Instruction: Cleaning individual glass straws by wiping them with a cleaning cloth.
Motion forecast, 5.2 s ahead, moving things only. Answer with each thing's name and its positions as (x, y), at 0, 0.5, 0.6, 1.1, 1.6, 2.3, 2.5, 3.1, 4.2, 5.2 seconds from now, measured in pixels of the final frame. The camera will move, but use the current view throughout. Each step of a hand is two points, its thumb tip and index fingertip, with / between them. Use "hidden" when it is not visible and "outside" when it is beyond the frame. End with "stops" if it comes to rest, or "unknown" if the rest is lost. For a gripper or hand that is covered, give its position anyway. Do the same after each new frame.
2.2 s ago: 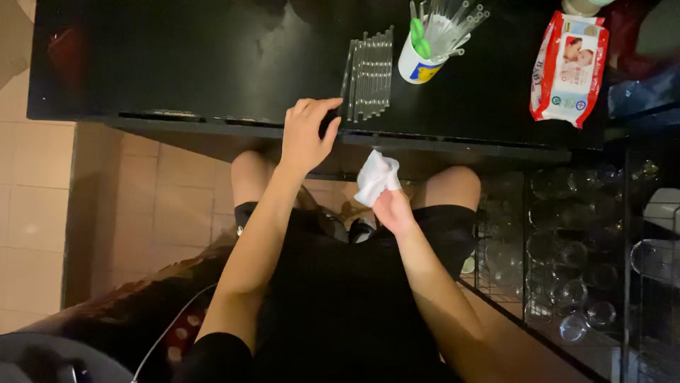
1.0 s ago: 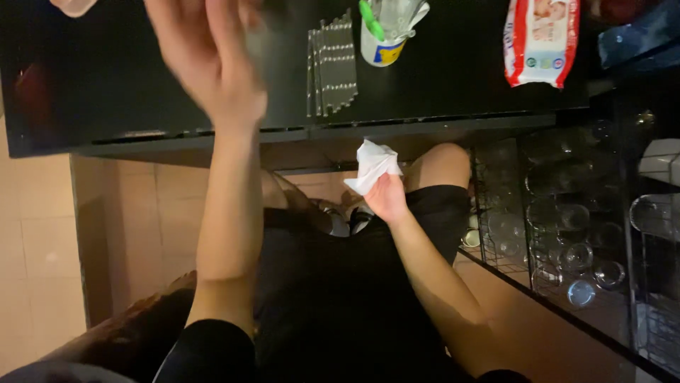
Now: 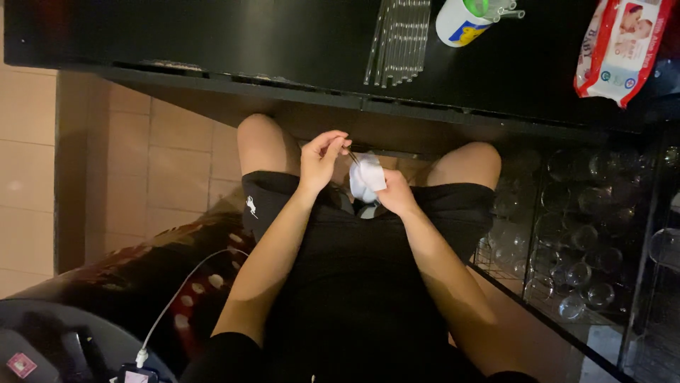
white cleaning wipe: (367, 177) (367, 179) (368, 178) (366, 170) (367, 176) (374, 171) (388, 156) (415, 150) (406, 148) (413, 149)
clear glass straw: (358, 164) (360, 167) (361, 168) (360, 162) (355, 161) (345, 142) (366, 152) (391, 165) stops
left hand: (340, 140)/(345, 135) (351, 154)/(353, 148) (354, 156)/(357, 151) (350, 151)/(350, 146) (339, 141)/(339, 135) (306, 133)/(310, 141) (336, 152)/(336, 157) (371, 182)/(375, 174) (365, 178)/(368, 171) (369, 182)/(369, 175)
right hand: (368, 181)/(363, 175) (368, 179)/(362, 171) (369, 178)/(363, 172) (368, 178)/(364, 169) (371, 176)/(366, 173) (378, 165)/(372, 161) (395, 162)/(382, 149) (412, 153)/(413, 143) (401, 152)/(397, 151) (412, 149)/(411, 141)

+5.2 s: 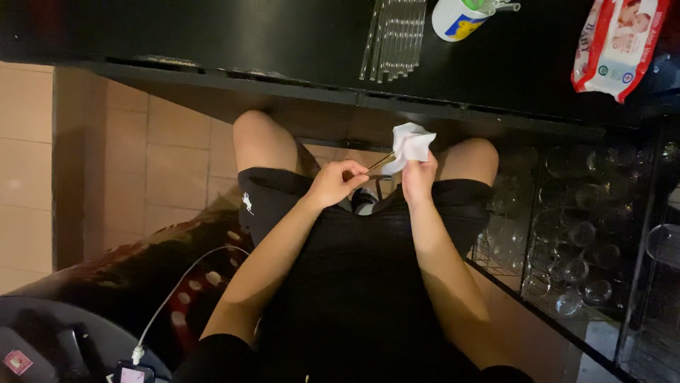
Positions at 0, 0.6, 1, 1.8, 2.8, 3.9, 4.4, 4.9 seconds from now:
white cleaning wipe: (410, 146) (390, 150) (416, 145) (362, 171) (391, 157) (396, 155) (367, 165) (359, 183)
clear glass straw: (387, 161) (388, 154) (388, 158) (358, 165) (357, 32) stops
clear glass straw: hidden hidden hidden hidden hidden hidden (360, 152) (348, 159)
left hand: (366, 179)/(366, 172) (368, 180)/(368, 177) (364, 176)/(367, 176) (349, 154)/(347, 148) (342, 77)/(350, 63) unknown
right hand: (409, 146)/(408, 138) (395, 148)/(392, 143) (419, 141)/(415, 134) (362, 175)/(356, 172) (403, 153)/(389, 145) (416, 143)/(394, 138) (379, 163)/(363, 152) (360, 183)/(353, 179)

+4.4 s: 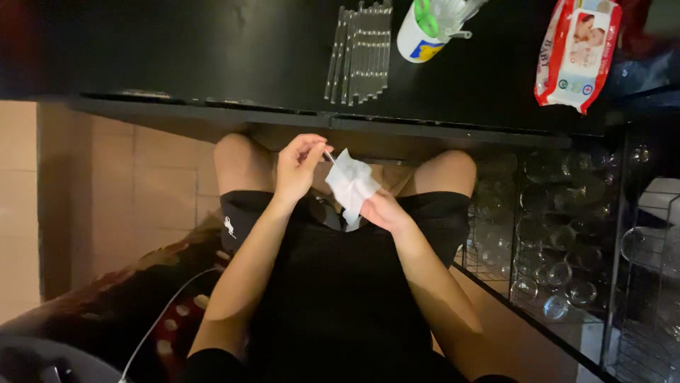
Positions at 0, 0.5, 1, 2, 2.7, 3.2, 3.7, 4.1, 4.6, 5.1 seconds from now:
white cleaning wipe: (351, 185) (345, 201) (345, 196) (359, 182) (346, 194) (349, 191) (363, 175) (369, 172) (388, 164) (383, 164)
clear glass straw: (342, 173) (332, 179) (333, 177) (352, 179) (332, 178) (344, 181) (349, 158) (367, 175) (365, 184) (363, 180)
left hand: (322, 145)/(325, 141) (315, 152)/(317, 148) (319, 156)/(320, 152) (344, 181)/(343, 177) (316, 160)/(315, 162) (332, 177)/(331, 176) (309, 179)/(307, 183) (343, 201)/(345, 190) (346, 205)/(349, 195) (342, 196)/(345, 188)
right hand: (362, 183)/(346, 172) (345, 202)/(339, 198) (349, 199)/(342, 193) (354, 188)/(352, 185) (348, 195)/(344, 196) (350, 190)/(347, 189) (377, 172)/(358, 161) (370, 176)/(366, 172) (388, 166)/(385, 158) (377, 172)/(373, 170)

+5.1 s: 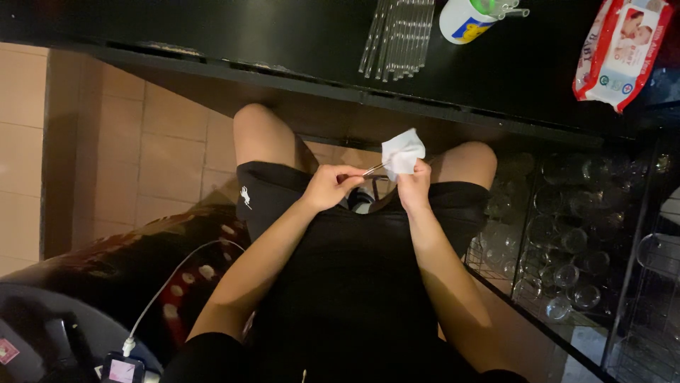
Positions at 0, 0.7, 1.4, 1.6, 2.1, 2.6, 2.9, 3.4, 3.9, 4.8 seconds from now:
white cleaning wipe: (403, 152) (386, 162) (416, 151) (413, 153) (393, 158) (418, 149) (414, 151) (375, 167) (359, 177) (387, 161)
clear glass straw: (381, 166) (390, 158) (386, 164) (385, 164) (391, 161) (387, 165) (385, 165) (375, 162) (343, 142) (362, 33)
left hand: (360, 181)/(363, 173) (362, 179)/(363, 177) (363, 180)/(363, 182) (361, 179)/(362, 181) (360, 178)/(363, 181) (365, 182)/(360, 180) (364, 182)/(359, 180) (355, 167)/(355, 160) (336, 129)/(339, 122) outside
right hand: (395, 159)/(392, 157) (380, 166)/(378, 160) (414, 154)/(415, 143) (408, 154)/(409, 146) (387, 165)/(385, 159) (419, 149)/(418, 142) (414, 151)/(412, 144) (374, 171)/(369, 170) (360, 181)/(354, 181) (402, 154)/(384, 147)

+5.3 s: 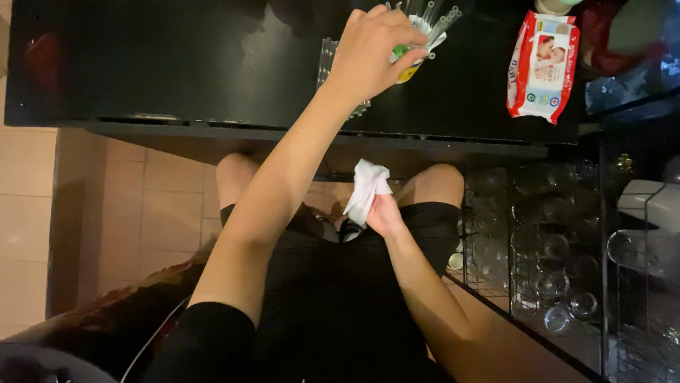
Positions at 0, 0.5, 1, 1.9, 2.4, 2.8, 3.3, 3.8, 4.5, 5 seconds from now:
white cleaning wipe: (367, 189) (370, 188) (356, 191) (340, 201) (344, 195) (350, 186) (340, 195) (349, 190) (358, 187) (375, 183)
clear glass straw: hidden (415, 22) (333, 183) (328, 184) (331, 183) (343, 183) (325, 182) (341, 186) (332, 158) (368, 186)
left hand: (419, 60)/(422, 43) (418, 21)/(411, 11) (310, 153)/(315, 153) (311, 163)/(312, 165) (318, 168)/(315, 174) (333, 183)/(332, 180) (306, 162)/(307, 163) (334, 184)/(327, 184) (296, 171)/(304, 187) (345, 204)/(339, 204)
right hand: (381, 177)/(365, 170) (383, 176)/(366, 169) (367, 182)/(344, 178) (341, 203)/(339, 201) (345, 198)/(343, 197) (347, 194)/(348, 192) (345, 202)/(342, 199) (347, 195)/(346, 191) (371, 178)/(356, 170) (377, 186)/(378, 175)

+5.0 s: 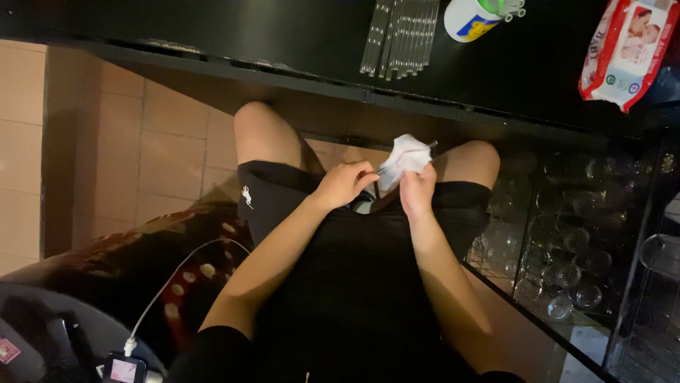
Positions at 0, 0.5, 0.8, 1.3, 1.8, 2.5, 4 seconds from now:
white cleaning wipe: (405, 160) (428, 152) (427, 151) (421, 150) (392, 157) (366, 166) (368, 172)
clear glass straw: (401, 162) (397, 159) (396, 159) (396, 160) (396, 149) (361, 158) (365, 165)
left hand: (378, 178)/(370, 177) (369, 168)/(371, 169) (368, 168)/(372, 171) (373, 176)/(371, 173) (378, 179)/(376, 173) (346, 140)/(348, 129) (354, 148)/(353, 135)
right hand: (407, 163)/(409, 150) (430, 153)/(431, 144) (423, 153)/(425, 145) (415, 155)/(417, 146) (390, 161)/(386, 156) (370, 177)/(366, 173) (368, 175)/(363, 173)

